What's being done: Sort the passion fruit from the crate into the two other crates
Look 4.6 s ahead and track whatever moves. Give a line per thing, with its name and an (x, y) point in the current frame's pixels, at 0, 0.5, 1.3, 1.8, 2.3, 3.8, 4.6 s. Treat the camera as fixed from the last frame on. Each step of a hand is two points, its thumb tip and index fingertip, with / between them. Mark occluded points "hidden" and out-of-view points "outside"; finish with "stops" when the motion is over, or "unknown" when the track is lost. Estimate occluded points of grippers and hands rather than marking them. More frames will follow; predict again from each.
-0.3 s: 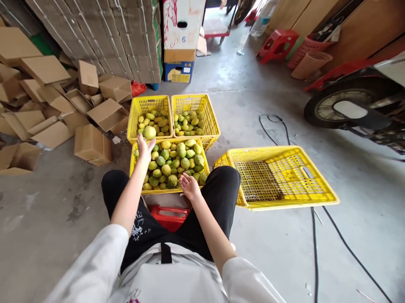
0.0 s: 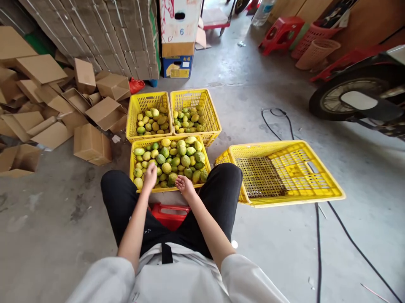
left hand: (159, 163)/(158, 162) (173, 194)/(173, 190) (176, 193)/(176, 191) (176, 193)/(176, 191) (173, 191)/(174, 187) (156, 175)/(160, 180) (158, 176)/(160, 175)
right hand: (178, 177)/(180, 177) (177, 181)/(178, 180) (194, 146)/(198, 143) (178, 152)/(182, 149) (175, 159)/(179, 152) (180, 173)/(182, 179) (175, 178)/(177, 177)

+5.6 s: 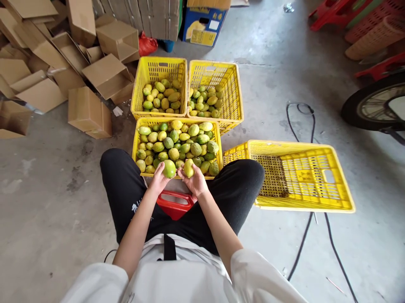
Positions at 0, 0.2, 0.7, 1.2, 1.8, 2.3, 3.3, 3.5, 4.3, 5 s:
right hand: (189, 164)/(188, 162) (182, 167)/(185, 165) (184, 167)/(184, 164) (187, 163)/(184, 163) (186, 163)/(183, 163) (180, 166)/(181, 165) (189, 167)/(183, 165) (186, 167)/(184, 166) (188, 166)/(184, 162) (189, 163)/(184, 162)

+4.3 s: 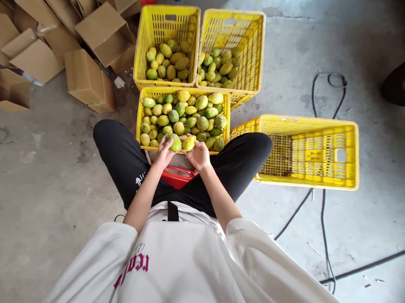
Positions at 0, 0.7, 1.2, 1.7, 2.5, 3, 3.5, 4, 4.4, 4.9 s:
small oval yellow passion fruit: (189, 143) (189, 142) (190, 145) (190, 150) (193, 150) (193, 144) (198, 145) (200, 145) (198, 145) (201, 143)
left hand: (172, 138)/(171, 132) (168, 137)/(170, 132) (176, 138)/(178, 135) (181, 143)/(173, 130) (177, 137)/(173, 129) (168, 135)/(171, 131) (159, 130)/(169, 132) (166, 135)/(170, 130) (162, 133)/(175, 136) (168, 136)/(174, 132)
right hand: (193, 138)/(189, 135) (194, 136)/(189, 135) (192, 136)/(188, 138) (189, 139)/(190, 141) (189, 141)/(191, 140) (197, 137)/(193, 135) (200, 133)/(195, 136) (199, 135)/(197, 138) (202, 133)/(194, 138) (201, 134)/(202, 137)

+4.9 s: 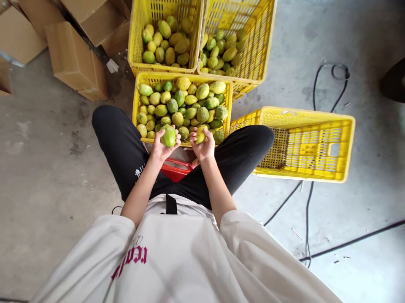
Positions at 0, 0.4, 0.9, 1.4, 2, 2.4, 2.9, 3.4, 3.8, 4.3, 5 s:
small oval yellow passion fruit: (201, 135) (198, 135) (197, 134) (193, 135) (195, 137) (194, 134) (197, 132) (194, 131) (194, 133) (188, 137) (192, 141)
left hand: (166, 127)/(173, 123) (161, 124)/(174, 129) (156, 127)/(165, 125) (159, 124)/(167, 126) (165, 125)/(168, 120) (164, 124)/(170, 126) (169, 128)/(169, 126) (158, 122)/(168, 130) (157, 126)/(168, 124) (154, 125)/(169, 126) (162, 125)/(166, 130)
right hand: (201, 126)/(202, 129) (201, 126)/(199, 125) (197, 127)/(198, 126) (197, 125)/(196, 128) (196, 125)/(195, 129) (200, 125)/(197, 128) (202, 126)/(200, 126) (198, 123)/(196, 127) (200, 126)/(196, 127) (190, 130)/(188, 130) (186, 133)/(190, 132)

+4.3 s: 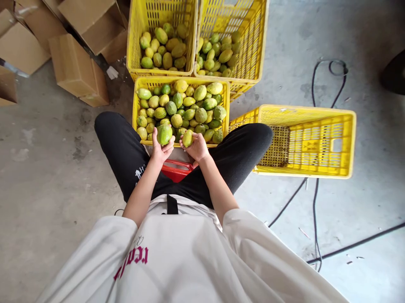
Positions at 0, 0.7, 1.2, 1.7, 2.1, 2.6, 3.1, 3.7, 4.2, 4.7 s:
small oval yellow passion fruit: (188, 138) (191, 141) (191, 137) (192, 139) (194, 137) (194, 137) (197, 136) (196, 138) (191, 135) (194, 135)
right hand: (190, 131)/(187, 131) (186, 134)/(189, 133) (194, 126)/(191, 130) (190, 128)/(189, 130) (198, 126)/(194, 129) (192, 128)/(193, 128) (201, 125)/(197, 127) (193, 127)/(193, 130) (196, 126)/(191, 126) (199, 127)/(194, 127)

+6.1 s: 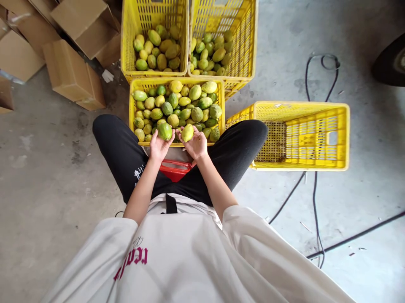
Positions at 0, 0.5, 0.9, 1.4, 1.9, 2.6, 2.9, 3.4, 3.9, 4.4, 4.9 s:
green passion fruit: (165, 131) (165, 135) (167, 133) (163, 136) (166, 134) (165, 132) (164, 136) (162, 130) (169, 147) (166, 145) (154, 28)
left hand: (156, 130)/(161, 121) (164, 131)/(163, 123) (160, 130)/(163, 124) (161, 129)/(163, 128) (162, 130)/(163, 125) (156, 130)/(162, 125) (160, 129)/(163, 128) (154, 128)/(160, 123) (173, 138)/(170, 141) (163, 135)/(164, 139) (137, 56)/(151, 57)
right hand: (192, 126)/(191, 128) (186, 130)/(193, 131) (190, 128)/(193, 128) (186, 129)/(188, 128) (191, 126)/(191, 123) (192, 126)/(192, 122) (185, 129)/(188, 125) (187, 129)/(192, 121) (187, 133)/(187, 134) (203, 104)/(204, 96) (194, 137)/(196, 129)

